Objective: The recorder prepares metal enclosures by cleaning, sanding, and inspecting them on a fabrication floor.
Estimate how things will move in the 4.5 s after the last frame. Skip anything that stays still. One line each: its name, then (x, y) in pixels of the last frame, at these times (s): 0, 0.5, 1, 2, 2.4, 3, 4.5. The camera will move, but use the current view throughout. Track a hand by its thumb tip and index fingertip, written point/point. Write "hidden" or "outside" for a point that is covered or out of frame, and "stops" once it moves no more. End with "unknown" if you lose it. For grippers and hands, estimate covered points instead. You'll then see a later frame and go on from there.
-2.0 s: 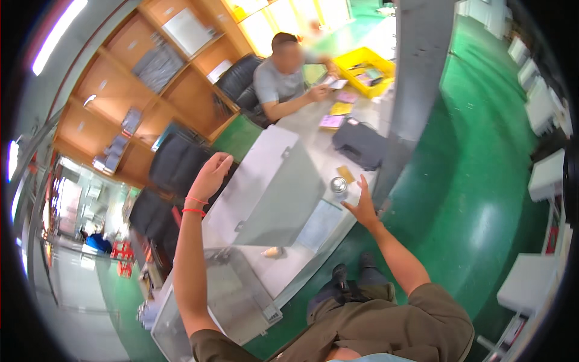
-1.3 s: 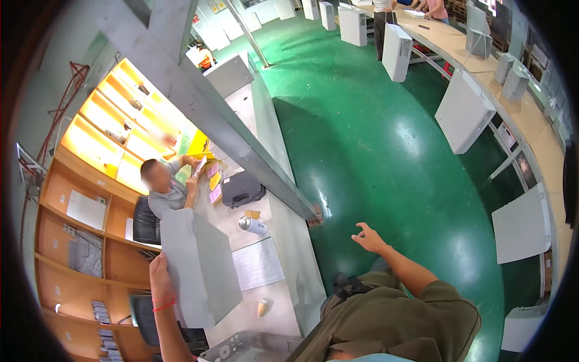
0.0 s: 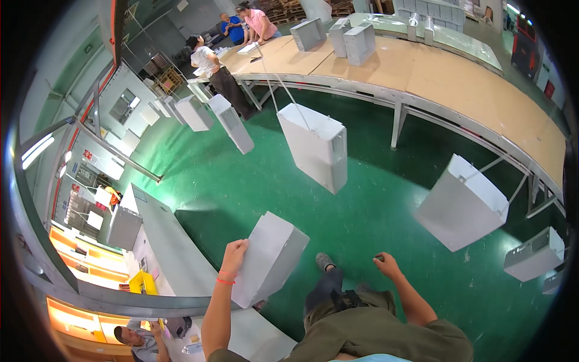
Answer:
gray metal enclosure with vent grille: (269, 260) (256, 204) (261, 154) (324, 93) (354, 74) (386, 49) (405, 47)
left hand: (247, 239)/(248, 252) (244, 192)/(244, 203) (252, 145)/(251, 154) (318, 75)/(316, 83) (346, 53)/(349, 58) (374, 31)/(376, 36) (392, 57)/(393, 63)
right hand: (373, 259)/(377, 255) (329, 218)/(333, 215) (280, 163)/(282, 161) (326, 129)/(338, 128) (351, 125)/(360, 129) (392, 117)/(392, 120) (426, 100)/(430, 105)

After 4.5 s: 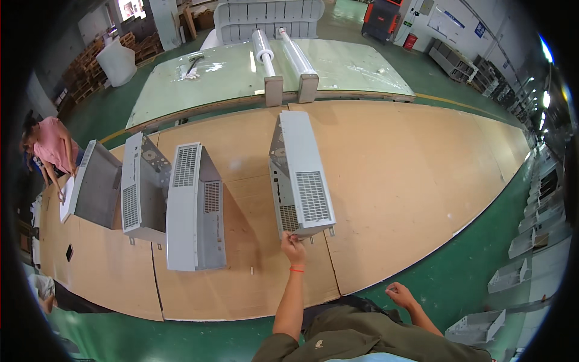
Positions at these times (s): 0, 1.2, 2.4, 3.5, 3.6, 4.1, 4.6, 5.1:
gray metal enclosure with vent grille: (299, 176) (284, 178) (287, 192) stops
left hand: (291, 232)/(292, 236) (277, 232)/(280, 230) (313, 339)/(316, 340) outside outside outside outside outside
right hand: (385, 292)/(387, 289) (369, 293)/(371, 288) (356, 272)/(355, 271) outside outside outside outside outside

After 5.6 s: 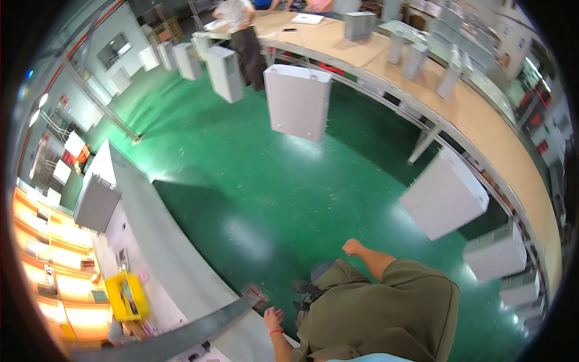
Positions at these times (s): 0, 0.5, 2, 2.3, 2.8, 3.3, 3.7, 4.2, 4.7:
left hand: (273, 306)/(274, 304) (243, 288)/(246, 289) (188, 268)/(191, 267) (189, 259)/(193, 258) (199, 251)/(202, 249) (259, 269)/(260, 268) (288, 300)/(287, 301) outside unknown
right hand: (342, 247)/(346, 251) (316, 248)/(321, 249) (184, 202)/(186, 203) (165, 205)/(167, 206) (162, 224)/(165, 224) (203, 266)/(204, 264) (251, 311)/(252, 309) outside outside

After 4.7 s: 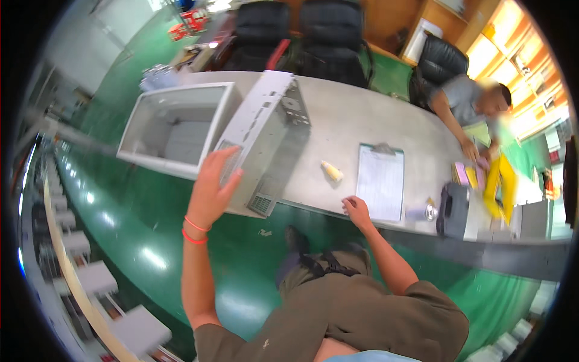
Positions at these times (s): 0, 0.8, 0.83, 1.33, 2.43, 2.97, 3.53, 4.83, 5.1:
small yellow-brown piece of sandpaper: (431, 202) (431, 202) (431, 202) hidden (409, 150) (394, 133) (396, 128) (330, 83) (297, 69)
left hand: (237, 173)/(235, 151) (262, 136)/(260, 109) (264, 137)/(262, 109) (270, 103)/(264, 87) (273, 77)/(269, 78) (280, 79)/(290, 78) (338, 138)/(339, 135) (297, 121)/(298, 105) (300, 122)/(300, 105)
right hand: (345, 200)/(343, 202) (387, 181)/(393, 178) (394, 178)/(403, 176) (434, 207)/(439, 217) (418, 148)/(419, 144) (404, 128)/(405, 124) (407, 123)/(408, 118) (350, 81)/(340, 80) (315, 73)/(308, 70)

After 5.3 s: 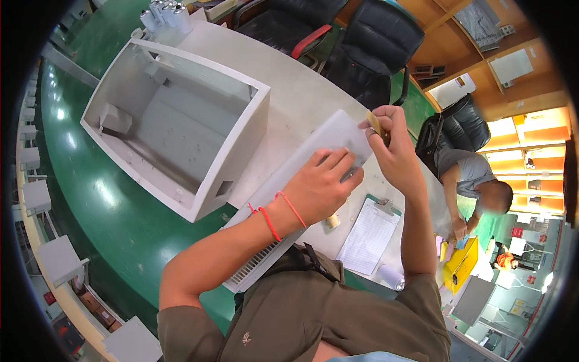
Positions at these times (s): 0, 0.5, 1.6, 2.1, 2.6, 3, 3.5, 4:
small yellow-brown piece of sandpaper: (376, 126) (339, 129) (337, 129) (343, 131) (337, 134) (342, 127) (341, 128) (338, 136)
left hand: (345, 193)/(359, 175) (342, 213)/(342, 211) (287, 131)/(288, 126) (334, 209)/(340, 210) stops
right hand: (372, 133)/(367, 118) (342, 142)/(333, 128) (342, 139)/(330, 126) (349, 143)/(333, 128) (349, 141)/(335, 127) (352, 141)/(337, 126) (352, 142)/(337, 125) (350, 146)/(334, 131)

